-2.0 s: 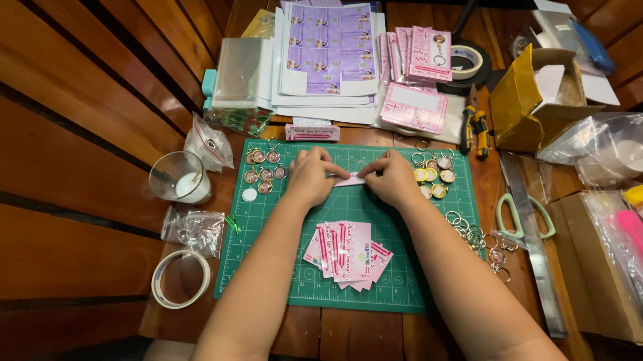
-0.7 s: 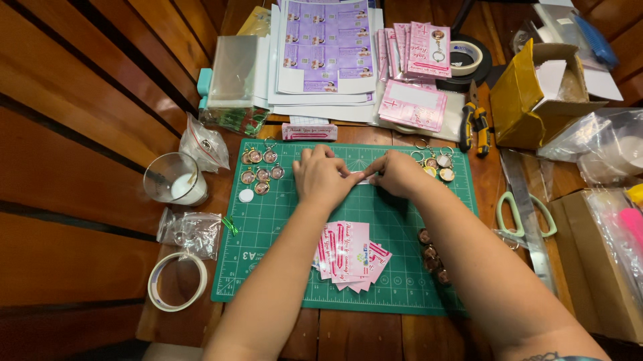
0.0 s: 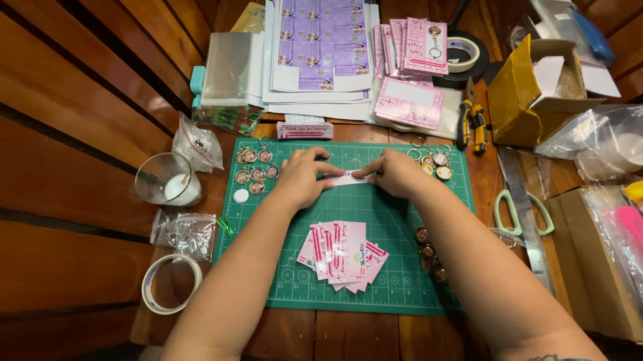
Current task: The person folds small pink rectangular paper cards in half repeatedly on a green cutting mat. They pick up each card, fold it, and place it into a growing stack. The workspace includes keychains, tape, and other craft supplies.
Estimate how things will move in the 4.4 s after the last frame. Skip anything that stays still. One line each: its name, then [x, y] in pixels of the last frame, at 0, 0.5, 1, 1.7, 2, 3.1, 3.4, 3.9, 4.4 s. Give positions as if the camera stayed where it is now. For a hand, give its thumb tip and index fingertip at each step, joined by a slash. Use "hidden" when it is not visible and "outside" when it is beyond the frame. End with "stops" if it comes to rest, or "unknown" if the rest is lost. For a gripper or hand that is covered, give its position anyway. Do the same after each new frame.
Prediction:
pink thank-you card: [348, 178] [348, 176] [344, 181] [306, 124] [302, 127] stops
pink thank-you card: [349, 251] [349, 251] [349, 251] [349, 251] [349, 251] [365, 174] [355, 171] [349, 165] [348, 169]
left hand: [332, 184]/[341, 174] [329, 186]/[334, 171] [328, 171]/[321, 177] [287, 159]/[290, 165] [292, 159]/[291, 165] [349, 184]/[347, 158] [353, 181]/[353, 165] [348, 178]/[343, 162] [348, 169]/[345, 150]
right hand: [369, 181]/[357, 174] [384, 178]/[366, 160] [355, 196]/[356, 169] [318, 120]/[322, 112] [322, 128]/[321, 121] [370, 174]/[369, 161] [351, 180]/[361, 153] [356, 182]/[355, 162] [359, 173]/[364, 156]

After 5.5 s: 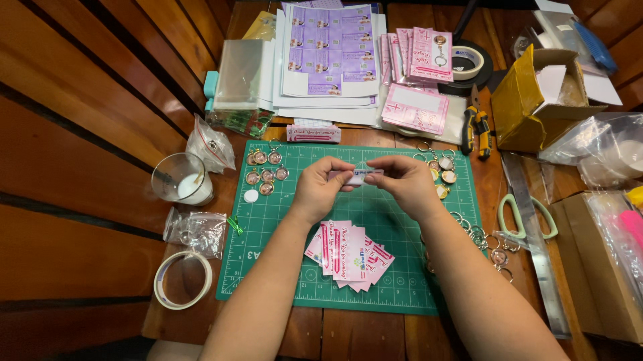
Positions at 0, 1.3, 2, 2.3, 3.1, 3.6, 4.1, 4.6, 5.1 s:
left hand: [351, 172]/[353, 167] [347, 174]/[345, 167] [341, 176]/[340, 171] [344, 174]/[349, 172] [344, 177]/[350, 174] [352, 180]/[353, 175] [346, 181]/[350, 174] [327, 187]/[337, 163] [343, 173]/[333, 179]
right hand: [365, 179]/[369, 161] [373, 176]/[375, 166] [366, 175]/[365, 168] [363, 173]/[359, 171] [370, 180]/[360, 173] [369, 178]/[361, 174] [365, 181]/[360, 175] [368, 184]/[360, 175] [365, 189]/[363, 169]

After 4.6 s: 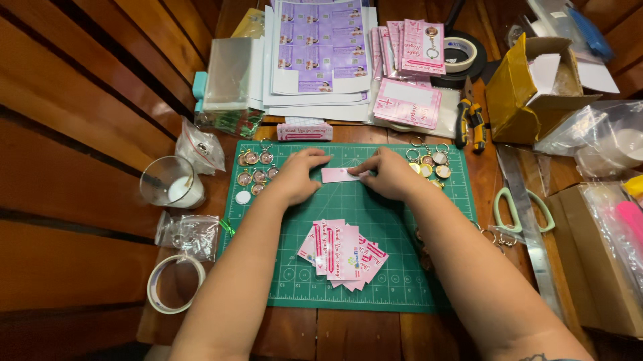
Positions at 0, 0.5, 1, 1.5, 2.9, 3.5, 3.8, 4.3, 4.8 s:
pink thank-you card: [345, 174] [348, 177] [316, 149] [304, 131] stops
pink thank-you card: [343, 252] [343, 252] [343, 252] [343, 252] [365, 213] [380, 190] [375, 189] [364, 182] [366, 180]
left hand: [321, 186]/[330, 160] [335, 171]/[325, 178] [295, 155]/[300, 167] [297, 156]/[296, 161] [338, 168]/[340, 167] [379, 205]/[385, 186] [377, 206]/[374, 185] [360, 196]/[358, 187] [361, 184]/[359, 185]
right hand: [362, 181]/[352, 172] [358, 187]/[355, 166] [329, 149]/[328, 134] [314, 132]/[316, 126] [376, 213]/[371, 209] [390, 198]/[388, 177] [381, 204]/[377, 181] [376, 201]/[379, 181] [376, 184]/[387, 181]

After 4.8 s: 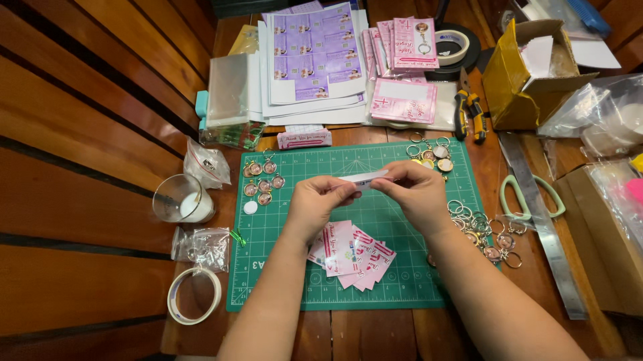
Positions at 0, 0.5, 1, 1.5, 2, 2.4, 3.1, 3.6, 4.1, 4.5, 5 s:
pink thank-you card: [362, 180] [353, 181] [352, 184] [350, 184] [350, 181] [350, 183] [351, 173] stops
left hand: [357, 185]/[356, 186] [365, 187]/[349, 157] [361, 181]/[357, 172] [355, 176]/[353, 172] [354, 174]/[350, 169] [353, 181]/[348, 173] [346, 172]/[346, 167] [345, 175]/[347, 170] [344, 175]/[348, 169] [343, 175]/[348, 170] [354, 178]/[348, 169]
right hand: [372, 183]/[383, 180] [369, 181]/[379, 170] [365, 184]/[370, 169] [367, 180]/[369, 168] [368, 180]/[370, 166] [368, 181]/[370, 170] [364, 169]/[363, 161] [363, 170]/[358, 167] [359, 176]/[356, 167] [374, 175]/[359, 171] [371, 173]/[356, 172]

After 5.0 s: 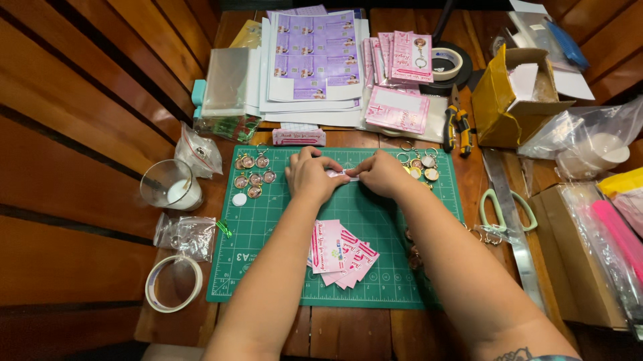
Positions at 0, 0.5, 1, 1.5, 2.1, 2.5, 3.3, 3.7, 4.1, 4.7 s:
pink thank-you card: [344, 174] [342, 175] [344, 173] [338, 176] [304, 126] [298, 135] stops
pink thank-you card: [327, 247] [327, 247] [327, 247] [327, 247] [327, 247] [327, 247] [351, 195] [341, 183] [341, 177] [340, 173]
left hand: [346, 179]/[341, 169] [324, 181]/[326, 163] [331, 183]/[325, 170] [325, 170]/[318, 176] [291, 157]/[294, 164] [294, 157]/[294, 164] [310, 156]/[311, 158] [354, 194]/[348, 176] [341, 185]/[336, 169] [342, 180]/[337, 174]
right hand: [362, 175]/[348, 173] [367, 177]/[349, 173] [355, 190]/[352, 159] [350, 188]/[350, 160] [314, 129]/[316, 119] [312, 141]/[316, 131] [353, 196]/[352, 186] [350, 187]/[347, 165] [352, 193]/[351, 171] [349, 182]/[351, 176]

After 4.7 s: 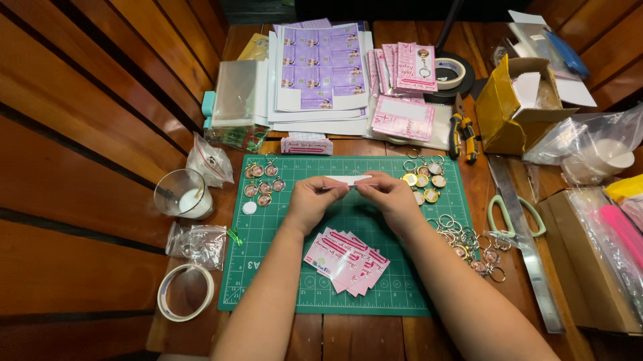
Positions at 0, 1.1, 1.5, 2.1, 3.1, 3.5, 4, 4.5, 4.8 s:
left hand: [350, 188]/[345, 182] [348, 181]/[345, 178] [346, 178]/[342, 175] [345, 186]/[342, 178] [338, 186]/[340, 180] [337, 186]/[343, 183] [338, 187]/[343, 184] [340, 185]/[344, 183] [345, 189]/[345, 184]

